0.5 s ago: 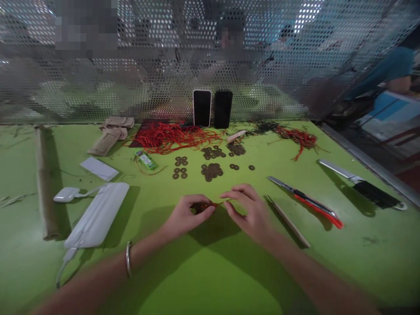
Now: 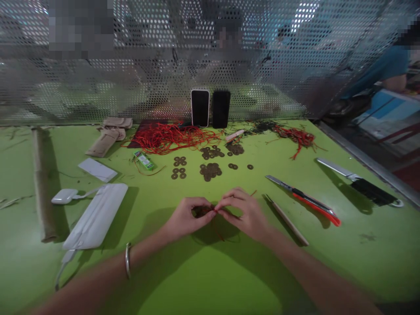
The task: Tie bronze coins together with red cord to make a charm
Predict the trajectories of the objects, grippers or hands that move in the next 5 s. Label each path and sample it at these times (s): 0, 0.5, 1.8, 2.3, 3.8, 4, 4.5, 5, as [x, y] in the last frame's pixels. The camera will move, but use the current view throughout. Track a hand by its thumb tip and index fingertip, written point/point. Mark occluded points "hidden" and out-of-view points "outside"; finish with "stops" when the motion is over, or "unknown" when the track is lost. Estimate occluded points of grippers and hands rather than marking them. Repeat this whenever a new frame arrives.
bronze coin charm with red cord: [207, 210] [207, 210] [209, 211] [211, 213] [214, 225] [214, 225] [203, 200] [202, 198]
left hand: [216, 214]/[216, 216] [217, 214]/[218, 215] [219, 218]/[217, 223] [220, 219]/[218, 222] [220, 230]/[222, 233] [222, 232]/[223, 235] [212, 202]/[212, 203] [209, 198]/[210, 198]
right hand: [219, 211]/[215, 211] [217, 209]/[215, 208] [215, 207]/[218, 210] [217, 207]/[217, 207] [225, 200]/[226, 194] [224, 199]/[226, 195] [221, 200]/[220, 181] [222, 210]/[215, 191]

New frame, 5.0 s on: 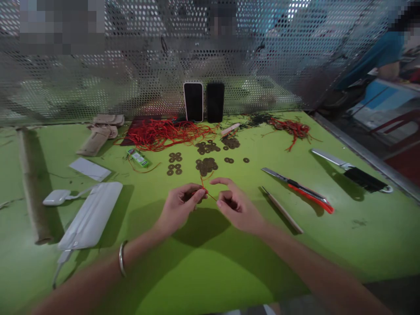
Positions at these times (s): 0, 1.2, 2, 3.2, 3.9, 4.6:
bronze coin charm with red cord: [198, 192] [194, 189] [204, 199] [205, 199] [206, 199] [210, 204]
left hand: [205, 192]/[206, 193] [201, 187]/[202, 189] [212, 200]/[212, 200] [212, 205]/[212, 192] [211, 205]/[212, 195] [203, 206]/[209, 204]
right hand: [218, 204]/[211, 186] [223, 210]/[215, 199] [213, 198]/[211, 198] [213, 202]/[213, 198] [215, 203]/[213, 199] [213, 202]/[213, 207]

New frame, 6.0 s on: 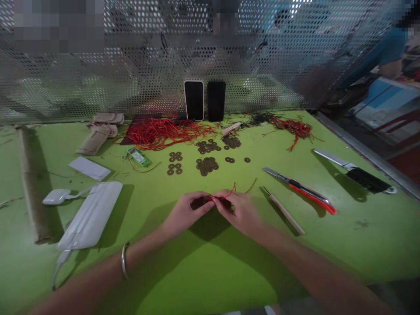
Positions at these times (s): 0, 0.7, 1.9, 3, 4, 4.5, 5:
bronze coin charm with red cord: [206, 200] [204, 200] [203, 203] [196, 192] [204, 203] stops
left hand: [216, 203]/[217, 203] [212, 202]/[212, 203] [205, 205]/[211, 202] [204, 191]/[205, 192] [214, 206]/[214, 209] stops
right hand: [215, 202]/[209, 202] [219, 199]/[214, 198] [241, 183]/[236, 189] [211, 224]/[206, 218] [215, 203]/[211, 202] stops

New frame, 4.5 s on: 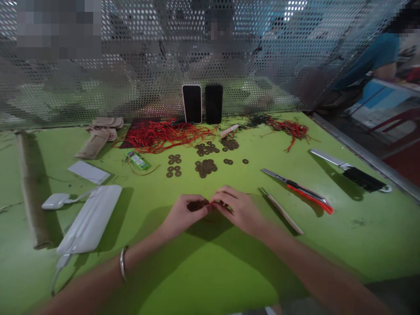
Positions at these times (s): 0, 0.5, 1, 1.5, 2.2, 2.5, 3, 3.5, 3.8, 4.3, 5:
bronze coin charm with red cord: [203, 206] [203, 205] [203, 205] [203, 206] [204, 207] [206, 211] [200, 200] [195, 193] [195, 192] [195, 195] [203, 202]
left hand: [212, 208]/[213, 211] [213, 207]/[214, 210] [213, 209]/[214, 213] [213, 210]/[213, 212] [214, 210]/[213, 215] [216, 216]/[215, 220] [209, 202]/[208, 203] [202, 193]/[204, 192] [200, 192]/[203, 192] [204, 193]/[205, 194] [211, 203]/[212, 202]
right hand: [214, 206]/[209, 205] [215, 204]/[210, 202] [215, 205]/[210, 202] [216, 204]/[209, 201] [216, 205]/[213, 203] [222, 195]/[218, 195] [213, 209]/[216, 210] [215, 211]/[221, 221] [216, 210]/[222, 221] [217, 212]/[222, 223] [214, 200]/[208, 202]

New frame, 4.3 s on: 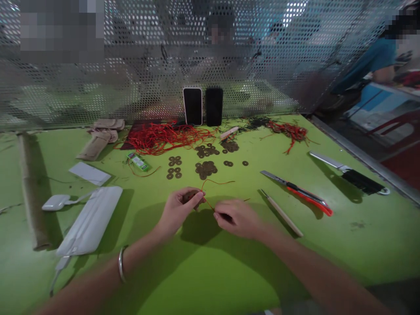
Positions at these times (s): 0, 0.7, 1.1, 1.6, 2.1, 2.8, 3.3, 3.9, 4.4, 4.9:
bronze coin charm with red cord: [196, 197] [203, 204] [205, 206] [205, 208] [204, 206] [212, 209] [209, 206] [207, 207] [207, 209] [210, 216]
left hand: [204, 195]/[205, 195] [211, 205]/[212, 204] [213, 209]/[216, 208] [212, 209]/[213, 209] [210, 206]/[211, 205] [208, 214]/[214, 209] [207, 209]/[213, 197] [215, 210]/[216, 208] [216, 211]/[215, 215] [219, 218]/[217, 221]
right hand: [217, 214]/[222, 224] [214, 202]/[208, 204] [212, 206]/[213, 208] [214, 207]/[214, 210] [217, 205]/[216, 208] [214, 205]/[217, 217] [219, 199]/[217, 207] [218, 202]/[217, 209] [215, 208]/[213, 214] [218, 215]/[218, 220]

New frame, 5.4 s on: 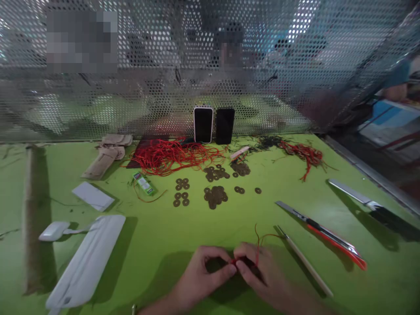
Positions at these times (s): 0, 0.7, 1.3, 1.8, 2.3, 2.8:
bronze coin charm with red cord: [227, 262] [240, 231] [242, 220] [241, 222] stops
left hand: [234, 269]/[235, 268] [248, 225]/[248, 229] [246, 215]/[245, 215] [248, 221]/[247, 218] [249, 221]/[249, 219] [252, 224]/[252, 222]
right hand: [237, 262]/[238, 271] [262, 268]/[259, 274] [292, 247]/[284, 230] [269, 256]/[257, 257] [263, 245]/[254, 249] [262, 245]/[252, 249]

